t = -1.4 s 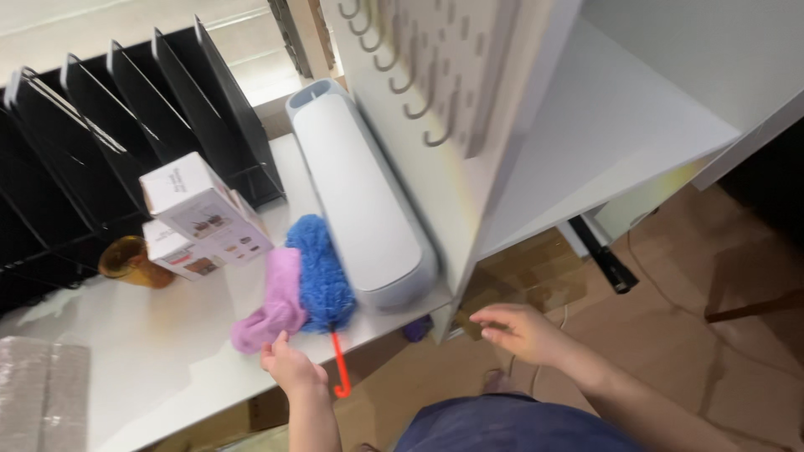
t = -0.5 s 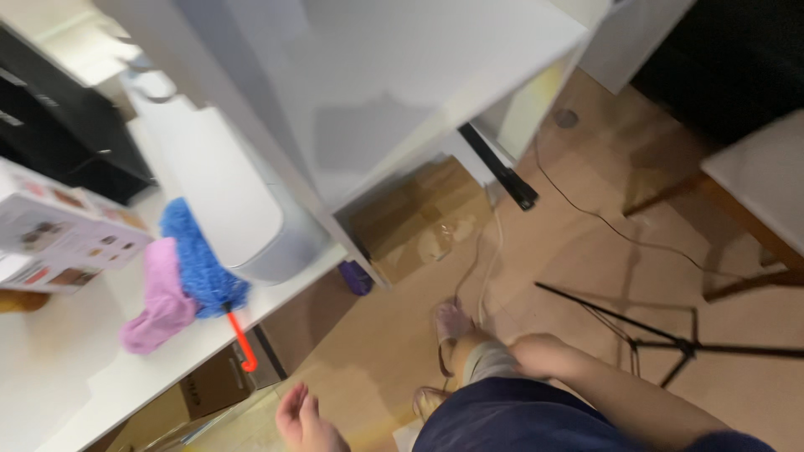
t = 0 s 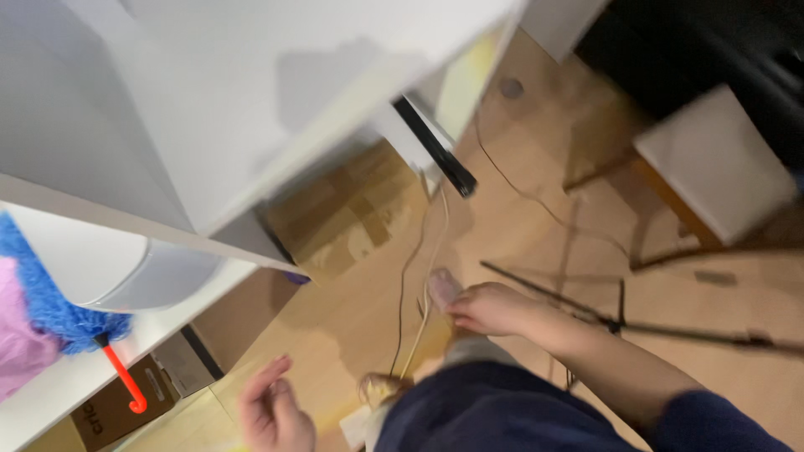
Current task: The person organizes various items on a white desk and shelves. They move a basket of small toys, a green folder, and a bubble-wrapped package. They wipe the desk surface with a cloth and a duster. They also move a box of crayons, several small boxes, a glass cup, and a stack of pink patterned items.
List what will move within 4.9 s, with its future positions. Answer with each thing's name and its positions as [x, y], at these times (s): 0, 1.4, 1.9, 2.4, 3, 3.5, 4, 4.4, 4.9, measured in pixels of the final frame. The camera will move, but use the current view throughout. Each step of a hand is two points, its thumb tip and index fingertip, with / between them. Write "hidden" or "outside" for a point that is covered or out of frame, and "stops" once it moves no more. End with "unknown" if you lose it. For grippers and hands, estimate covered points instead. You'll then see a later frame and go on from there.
pair of white picture frames: hidden outside outside outside outside outside [110, 72] [84, 66] [59, 106]
plain white cardboard box: hidden outside outside outside outside outside outside outside [315, 7]
left hand: [280, 388]/[278, 378] outside outside outside outside outside [333, 122]/[217, 92] [344, 159]/[213, 129] [327, 219]/[172, 185]
right hand: [459, 329]/[455, 322] [273, 17]/[265, 0] [272, 17]/[265, 5] outside outside outside [349, 111]/outside [324, 192]/[395, 48] [366, 164]/[368, 125]

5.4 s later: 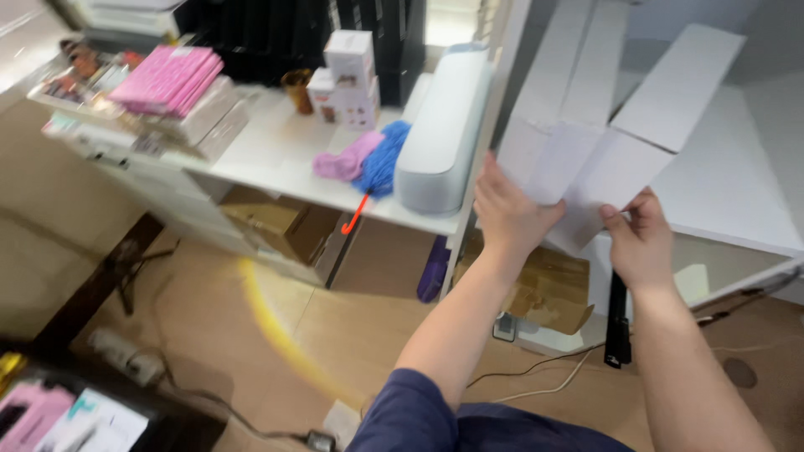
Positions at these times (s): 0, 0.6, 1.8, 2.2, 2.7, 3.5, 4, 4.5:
pair of white picture frames: [563, 100] [590, 114] [601, 89] [603, 121] [620, 136] [496, 308] [300, 325] [233, 327]
plain white cardboard box: [660, 126] [673, 124] [672, 114] [680, 117] [704, 165] hidden hidden hidden
left hand: [566, 210]/[485, 162] [594, 241]/[504, 189] [682, 209]/[650, 147] [747, 46]/[606, 50] [723, 228]/[587, 156] [382, 362]/[406, 343] [212, 387]/[256, 362] [134, 385]/[182, 354]
right hand: [608, 215]/[621, 218] [613, 215]/[585, 214] [603, 204]/[567, 197] [604, 197]/[573, 178] [634, 268]/[584, 240] [587, 318]/[572, 319] [371, 276]/[317, 288] [310, 303]/[276, 322]

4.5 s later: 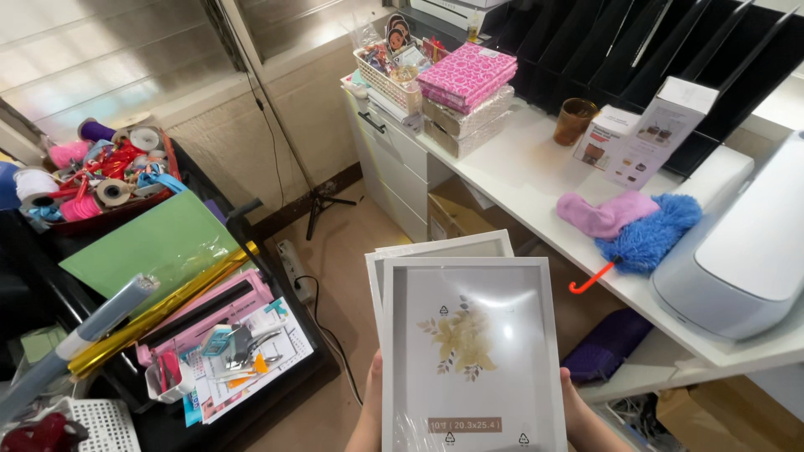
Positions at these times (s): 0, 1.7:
pair of white picture frames: [467, 352] [519, 189]
left hand: [378, 361]/[404, 343] [464, 147]/[472, 166]
right hand: [566, 378]/[503, 366] [574, 222]/[551, 222]

